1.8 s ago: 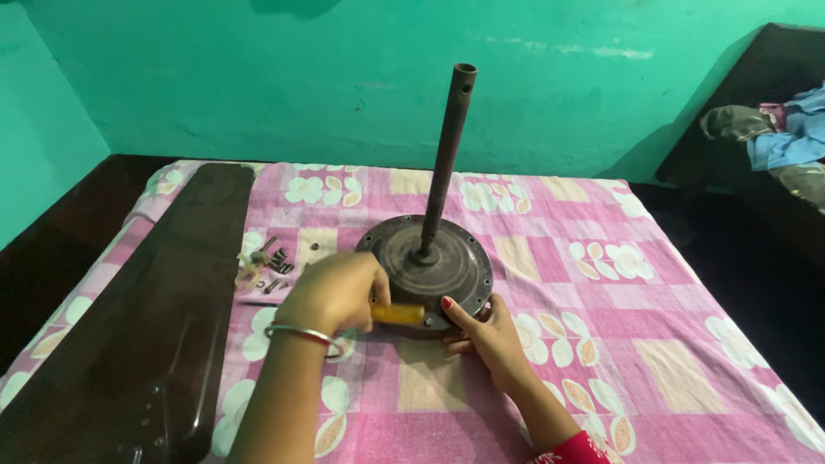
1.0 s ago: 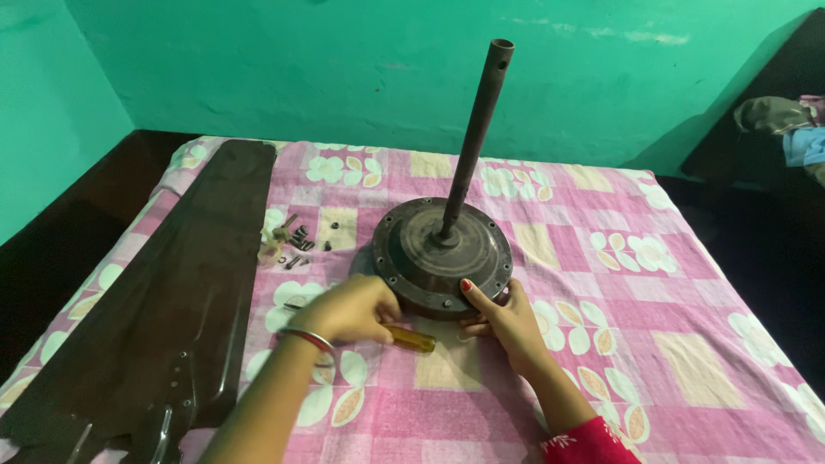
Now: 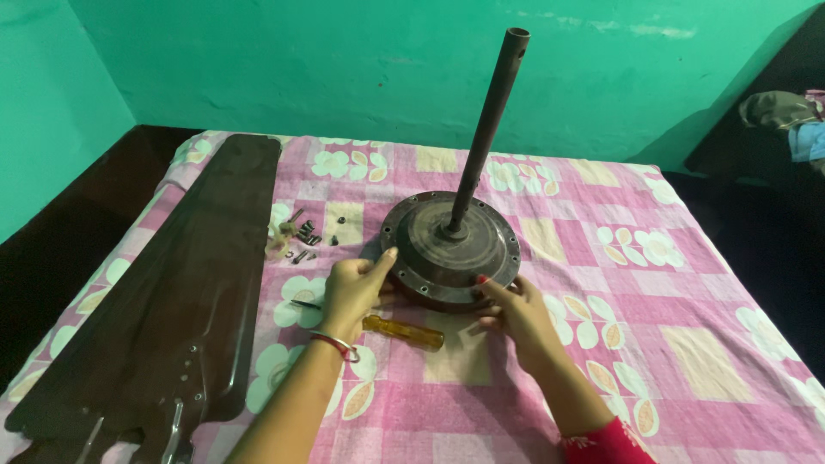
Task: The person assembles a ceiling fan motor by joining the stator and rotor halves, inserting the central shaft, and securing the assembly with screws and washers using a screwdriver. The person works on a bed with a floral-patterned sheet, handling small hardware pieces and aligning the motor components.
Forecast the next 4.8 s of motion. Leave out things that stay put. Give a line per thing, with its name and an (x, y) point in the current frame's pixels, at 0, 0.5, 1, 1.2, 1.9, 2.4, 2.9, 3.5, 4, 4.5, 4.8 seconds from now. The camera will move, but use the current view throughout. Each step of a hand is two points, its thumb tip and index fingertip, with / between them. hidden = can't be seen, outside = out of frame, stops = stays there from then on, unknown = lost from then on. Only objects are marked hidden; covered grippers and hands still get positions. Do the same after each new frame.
small metal washer: (289, 254) (289, 254) (289, 254) (289, 254) (289, 254) (289, 254) (289, 254) (288, 252) (287, 251) (401, 255) (455, 302)
left hand: (390, 255)/(389, 279) (402, 274)/(392, 290) (400, 281)/(394, 295) (388, 260)/(386, 279) (395, 260)/(388, 282) (395, 266)/(392, 285) (387, 261)/(382, 287) (286, 251)/(284, 247) (292, 253)/(288, 251) (395, 253)/(396, 253) (453, 305)/(450, 300)
right hand: (485, 283)/(486, 277) (497, 274)/(492, 270) (498, 272)/(489, 272) (486, 286)/(479, 285) (496, 274)/(486, 281) (500, 275)/(486, 283) (509, 265)/(493, 265) (499, 271)/(507, 253) stops

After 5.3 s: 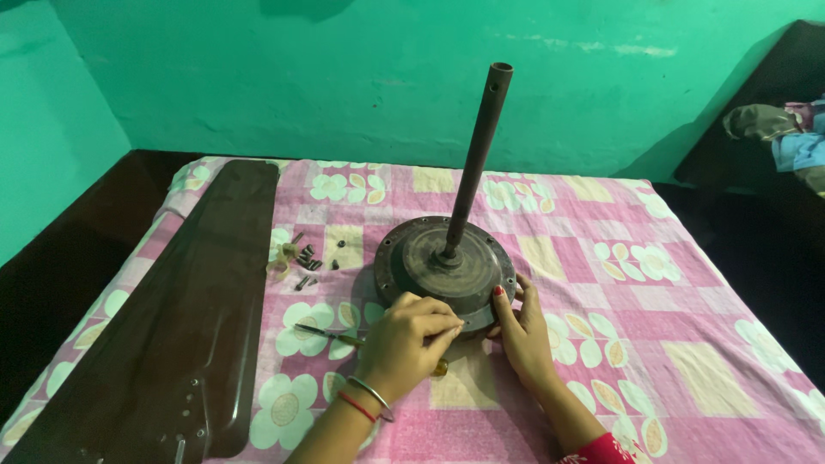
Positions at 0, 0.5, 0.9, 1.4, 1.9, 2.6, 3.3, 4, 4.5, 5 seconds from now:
small dark screw: hidden hidden hidden hidden hidden hidden hidden (334, 232) (464, 303) (465, 313)
left hand: (457, 330)/(459, 327) (456, 337)/(459, 317) (459, 336)/(461, 321) (456, 313)/(453, 302) (302, 253)/(301, 248) (310, 254)/(310, 257) (293, 266)/(302, 263) (333, 238)/(331, 228) (461, 310)/(459, 299) (464, 321)/(461, 307)

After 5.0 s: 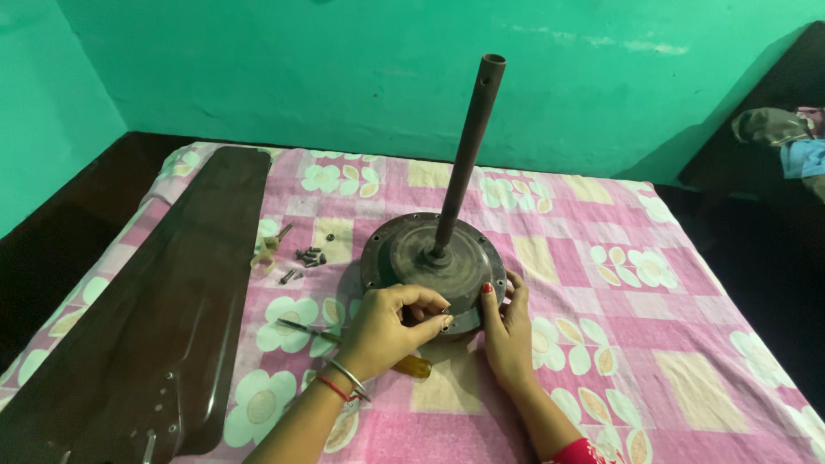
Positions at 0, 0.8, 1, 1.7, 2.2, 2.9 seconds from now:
left hand: (446, 322)/(445, 307) (446, 328)/(445, 313) (448, 328)/(445, 314) (445, 329)/(446, 318) (445, 330)/(448, 318) (402, 341)/(394, 335)
right hand: (487, 291)/(500, 271) (487, 292)/(500, 271) (487, 291)/(501, 272) (488, 292)/(501, 271) (488, 292)/(501, 271) (480, 307)/(489, 281)

